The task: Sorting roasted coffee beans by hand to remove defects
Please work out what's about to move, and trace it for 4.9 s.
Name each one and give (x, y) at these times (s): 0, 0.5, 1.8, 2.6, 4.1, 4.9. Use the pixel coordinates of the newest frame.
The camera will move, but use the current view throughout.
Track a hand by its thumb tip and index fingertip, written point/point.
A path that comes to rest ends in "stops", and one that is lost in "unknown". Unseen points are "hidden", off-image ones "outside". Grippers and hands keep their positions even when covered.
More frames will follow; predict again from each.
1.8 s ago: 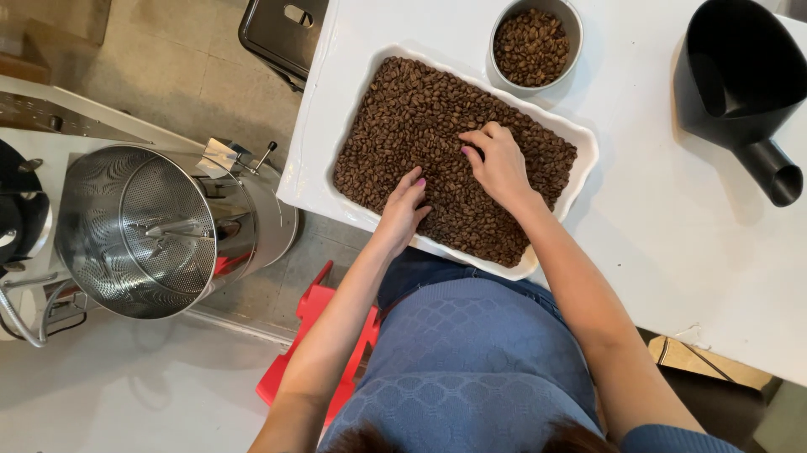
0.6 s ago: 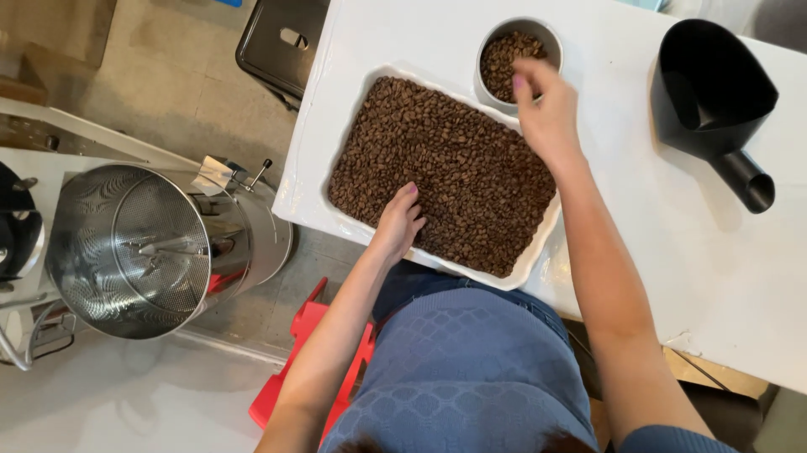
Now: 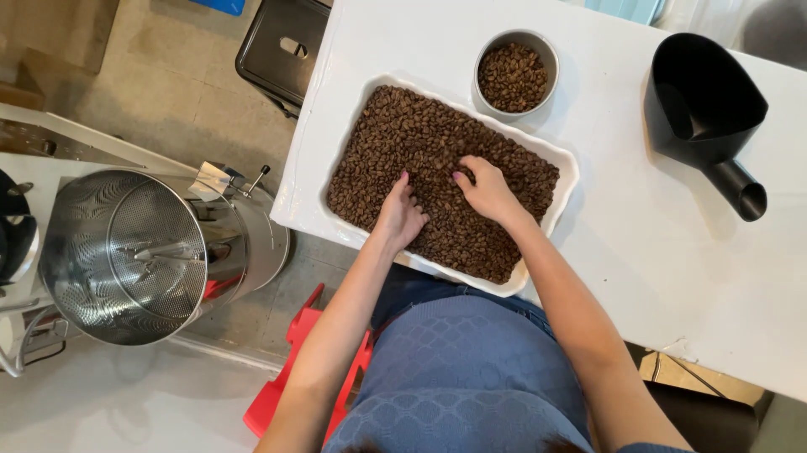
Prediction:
right hand: (456, 171)/(460, 161) (452, 147)/(452, 139) (460, 140)/(457, 140) (464, 173)/(453, 169) (427, 156)/(421, 151) (433, 162)/(430, 161)

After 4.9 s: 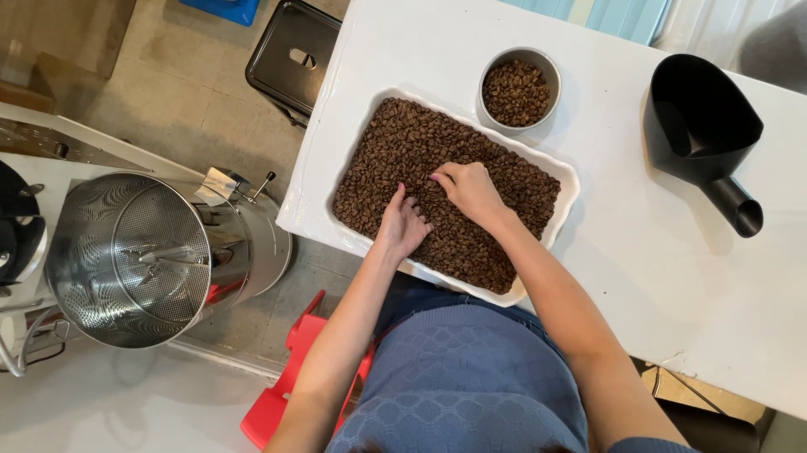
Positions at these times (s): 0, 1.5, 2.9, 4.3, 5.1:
defective coffee bean: hidden hidden hidden (415, 222) (516, 91)
left hand: (409, 172)/(419, 190) (422, 181)/(432, 193) (413, 185)/(434, 186) (413, 183)/(437, 188) (418, 191)/(426, 189)
right hand: (437, 173)/(434, 172) (463, 191)/(458, 175) (436, 219)/(430, 210) (425, 227)/(419, 228) (511, 99)/(514, 92)

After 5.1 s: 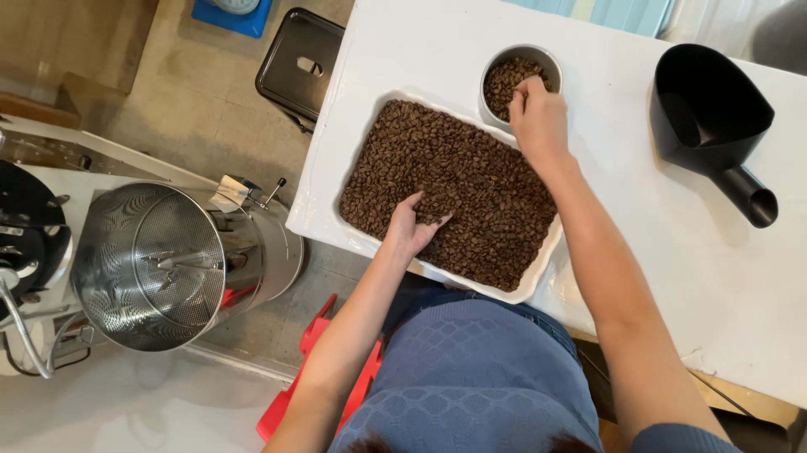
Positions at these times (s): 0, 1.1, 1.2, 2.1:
left hand: (424, 192)/(432, 190) (447, 177)/(442, 185) (448, 176)/(444, 187) (431, 194)/(446, 191)
right hand: (512, 97)/(515, 90) (489, 188)/(500, 185) (486, 188)/(497, 183) (466, 197)/(463, 188)

